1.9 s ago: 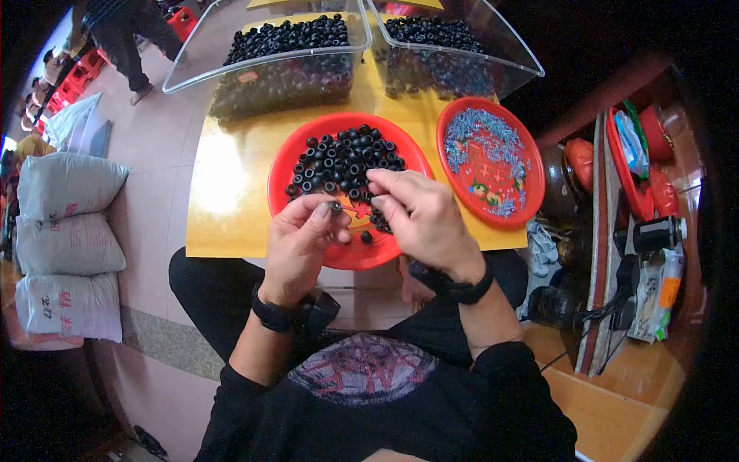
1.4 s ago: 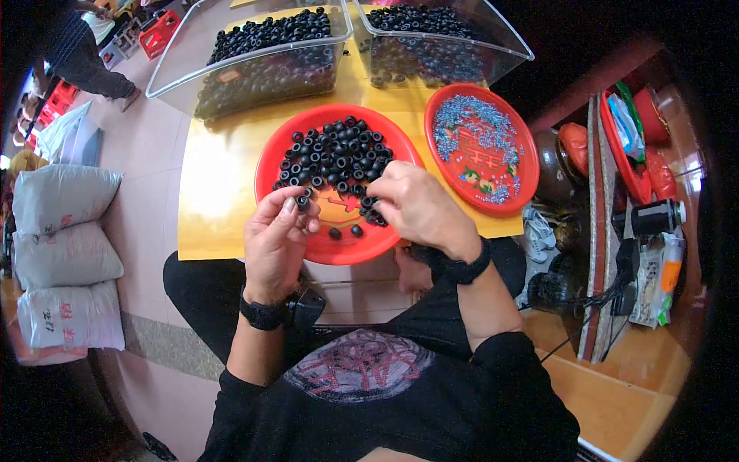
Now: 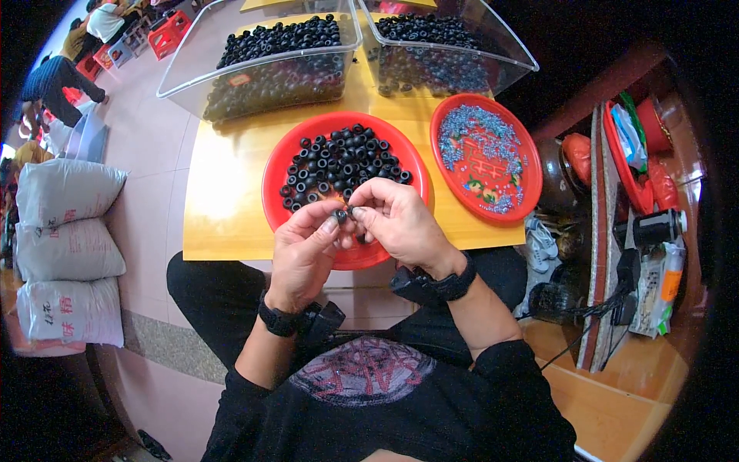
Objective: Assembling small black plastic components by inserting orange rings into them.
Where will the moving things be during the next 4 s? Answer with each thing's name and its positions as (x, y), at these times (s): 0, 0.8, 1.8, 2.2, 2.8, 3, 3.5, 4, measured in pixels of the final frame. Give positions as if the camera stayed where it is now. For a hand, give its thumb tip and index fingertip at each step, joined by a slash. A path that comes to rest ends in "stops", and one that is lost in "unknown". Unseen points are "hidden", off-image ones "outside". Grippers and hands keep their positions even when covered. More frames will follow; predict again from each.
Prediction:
small black plastic insert: (350, 211) (350, 215) hidden hidden hidden (347, 222) (354, 221) (353, 227)
left hand: (332, 220)/(339, 202) (336, 222)/(341, 207) (344, 230)/(344, 211) (338, 234)/(340, 223) (339, 230)/(343, 219) (334, 226)/(338, 209) (337, 228)/(339, 212) (343, 235)/(343, 221)
right hand: (354, 212)/(347, 206) (357, 217)/(351, 212) (365, 219)/(362, 216) (357, 230)/(355, 229) (356, 223)/(353, 220) (356, 226)/(352, 218) (369, 221)/(362, 217) (369, 230)/(363, 227)

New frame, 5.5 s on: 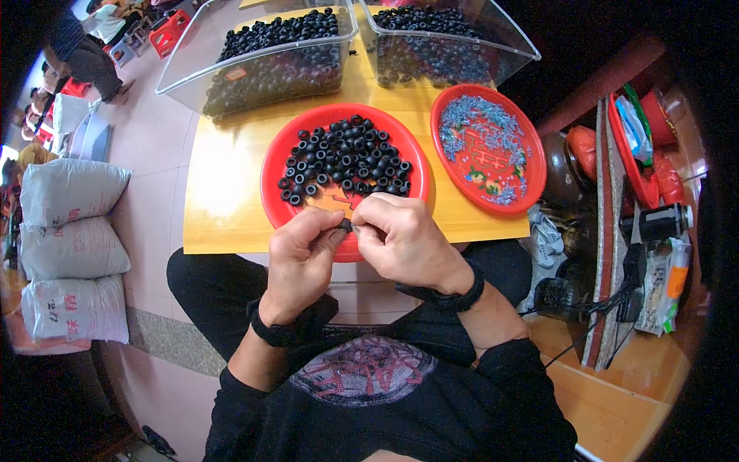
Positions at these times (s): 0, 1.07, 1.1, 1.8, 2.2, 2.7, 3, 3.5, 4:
black rounded plastic cap: (345, 225) (341, 227) (341, 227) (343, 208) (344, 197) hidden hidden hidden hidden
left hand: (341, 232)/(340, 220) (338, 235)/(340, 219) (339, 235)/(340, 219) (366, 216)/(366, 198) (322, 205)/(318, 180) (303, 210)/(300, 191) (306, 212)/(304, 191) (312, 213)/(311, 193) (337, 236)/(342, 222)
right hand: (367, 224)/(361, 221) (353, 232)/(335, 215) (353, 231)/(332, 213) (347, 232)/(329, 231) (351, 197)/(334, 191) (473, 22)/(462, 22) (502, 155)/(500, 153) (495, 192)/(505, 185) (488, 169)/(496, 164)

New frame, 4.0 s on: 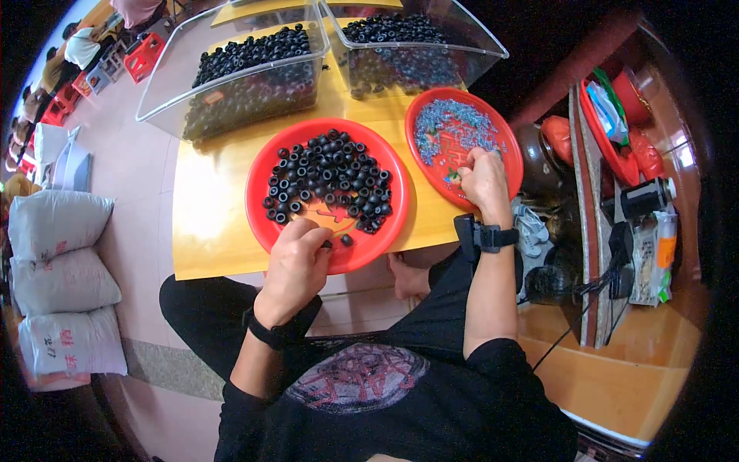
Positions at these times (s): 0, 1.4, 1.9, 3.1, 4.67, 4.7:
black rounded plastic cap: (327, 244) (330, 237) (331, 237) (311, 229) (334, 236) (335, 235)
left hand: (325, 249)/(329, 235) (318, 233)/(329, 222) (323, 235)/(330, 224) (301, 229)/(308, 215) (323, 234)/(333, 224) (325, 234)/(334, 223)
right hand: (465, 168)/(473, 162) (356, 232)/(349, 216) (346, 241)/(341, 226) (372, 228)/(370, 223) (349, 233)/(344, 224) (351, 232)/(346, 222)

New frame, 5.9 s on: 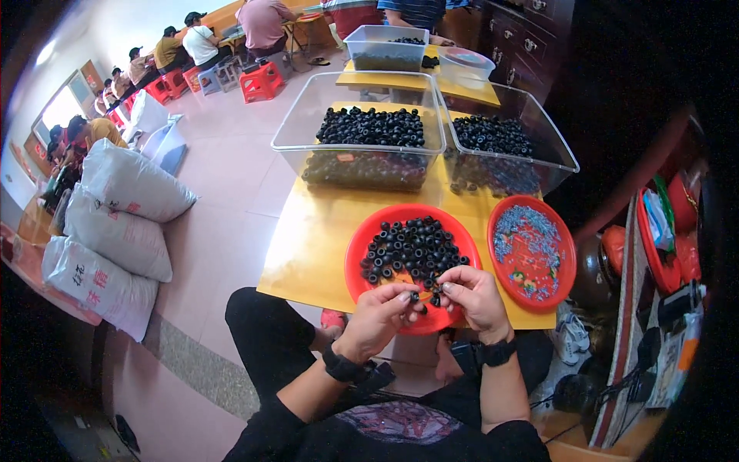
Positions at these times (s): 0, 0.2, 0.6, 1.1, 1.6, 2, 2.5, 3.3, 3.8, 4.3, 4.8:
black rounded plastic cap: (415, 297) (414, 290) (441, 285) hidden hidden hidden (483, 308) (424, 280) (423, 279) (422, 283) (419, 290)
small black plastic insert: (441, 288) (451, 283) (456, 266) (471, 251) (490, 241) (474, 250) (464, 256) (434, 278) (431, 279) stops
left hand: (406, 295)/(417, 289) (405, 286)/(417, 282) (426, 277)/(452, 274) (532, 338)/(555, 339) (494, 335)/(514, 331) (482, 314)/(500, 306) (473, 304)/(482, 295) (418, 280)/(423, 270) (422, 285)/(425, 273) (419, 291)/(421, 280) (415, 294)/(418, 286)
right hand: (446, 286)/(441, 281) (457, 280)/(452, 277) (462, 265)/(455, 261) (478, 250)/(471, 243) (498, 238)/(490, 234) (480, 244)/(474, 244) (468, 255)/(464, 251) (441, 279)/(436, 272) (443, 281)/(440, 275) (439, 285)/(435, 280) (436, 291)/(434, 285)

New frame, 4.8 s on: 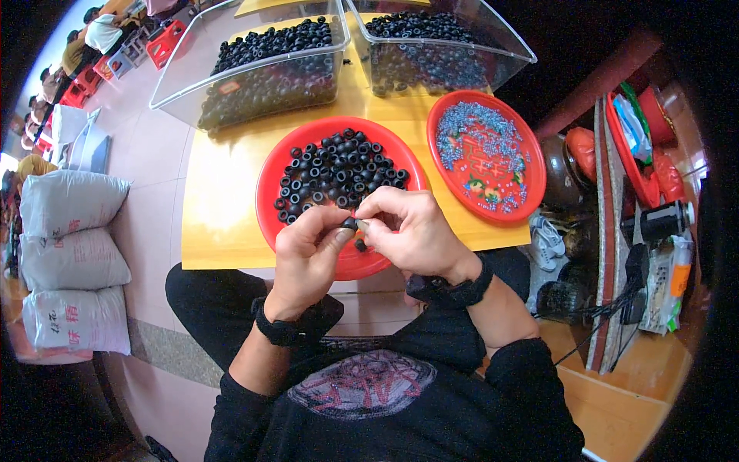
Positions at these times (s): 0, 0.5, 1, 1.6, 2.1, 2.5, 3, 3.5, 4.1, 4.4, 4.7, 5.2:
left hand: (346, 230)/(346, 219) (345, 228)/(344, 217) (341, 222)/(346, 209) (339, 225)/(344, 208) (347, 226)/(347, 209) (349, 229)/(347, 211) (346, 232)/(346, 219) (343, 231)/(345, 222) (347, 229)/(348, 218) (350, 235)/(354, 215) (351, 226)/(356, 196) (338, 217)/(339, 193)
right hand: (370, 222)/(364, 216) (367, 224)/(364, 224) (364, 220)/(356, 213) (366, 218)/(358, 212) (372, 216)/(363, 211) (369, 217)/(367, 212) (362, 226)/(359, 224) (361, 222)/(357, 224) (359, 225)/(358, 222) (359, 231)/(334, 216) (354, 233)/(337, 230) (351, 220)/(338, 220)

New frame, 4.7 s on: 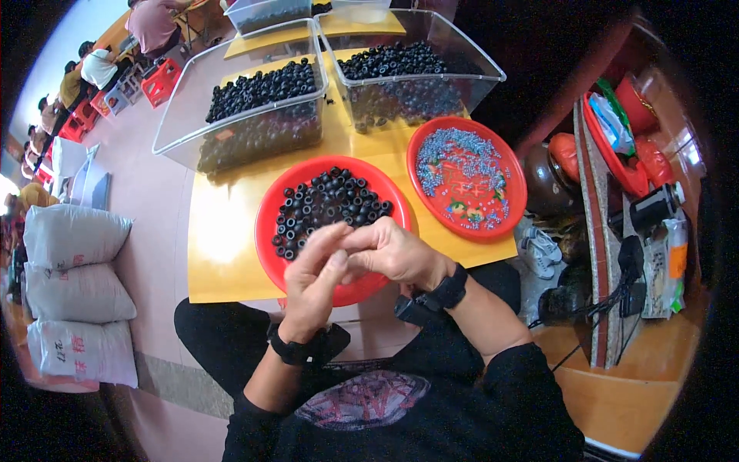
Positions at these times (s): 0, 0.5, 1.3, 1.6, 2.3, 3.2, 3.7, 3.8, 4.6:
black rounded plastic cap: (353, 273) (353, 273) (353, 273) (353, 273) (352, 271) (339, 265) (339, 267) (339, 268) (326, 260)
left hand: (341, 256)/(344, 229) (329, 249)/(330, 227) (320, 256)/(320, 239) (310, 258)/(311, 244) (349, 276)/(357, 265) (336, 268)/(336, 253) (330, 265)/(338, 254) (331, 265)/(339, 253) (318, 259)/(323, 246)
right hand: (344, 262)/(329, 261) (341, 251)/(330, 252) (474, 164)/(469, 162) (459, 213)/(460, 209) (458, 199)/(453, 193) (457, 197)/(452, 193) (356, 258)/(348, 248) (348, 263)/(339, 256) (379, 259)/(374, 251)

